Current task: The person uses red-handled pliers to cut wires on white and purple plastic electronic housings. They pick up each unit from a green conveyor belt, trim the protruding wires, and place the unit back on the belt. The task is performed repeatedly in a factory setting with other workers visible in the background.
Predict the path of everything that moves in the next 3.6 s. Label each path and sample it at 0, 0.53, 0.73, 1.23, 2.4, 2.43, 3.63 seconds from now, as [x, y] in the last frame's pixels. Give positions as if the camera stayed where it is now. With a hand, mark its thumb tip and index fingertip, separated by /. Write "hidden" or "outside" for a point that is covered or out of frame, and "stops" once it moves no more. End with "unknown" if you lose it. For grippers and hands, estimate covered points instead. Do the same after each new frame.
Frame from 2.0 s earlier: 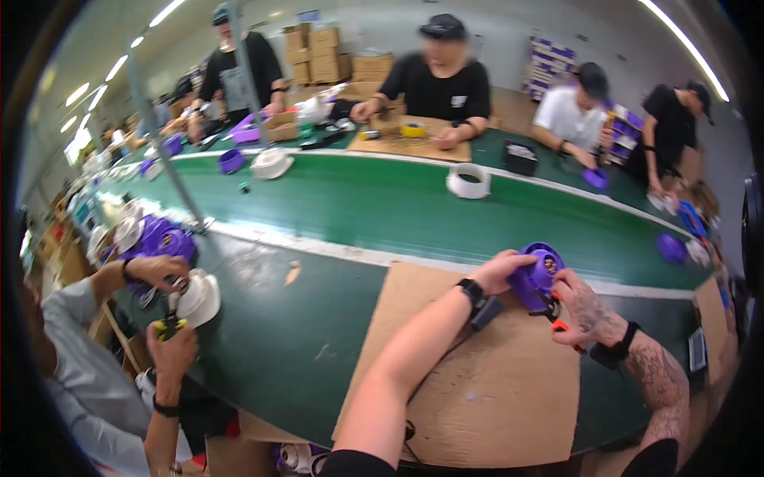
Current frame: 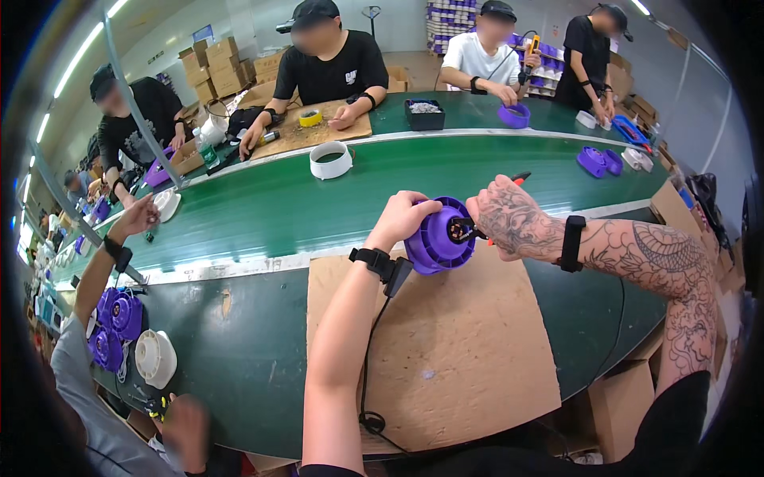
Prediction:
purple plastic housing: [441, 235] [423, 209] [426, 217] [432, 218] [429, 205] [429, 207] [417, 228]
red-handled pliers: [480, 228] [498, 212] [483, 220] [475, 222] [502, 218] [499, 217] [460, 224]
left hand: [436, 204]/[431, 208] [423, 188]/[410, 181] [422, 196]/[412, 188] [428, 195]/[416, 187] [415, 184]/[402, 181] [419, 186]/[406, 183] [429, 199]/[417, 199]
right hand: [507, 243]/[494, 214] [519, 228]/[517, 201] [502, 237]/[496, 208] [494, 238]/[487, 212] [514, 232]/[512, 204] [515, 232]/[512, 204] [495, 236]/[484, 209]

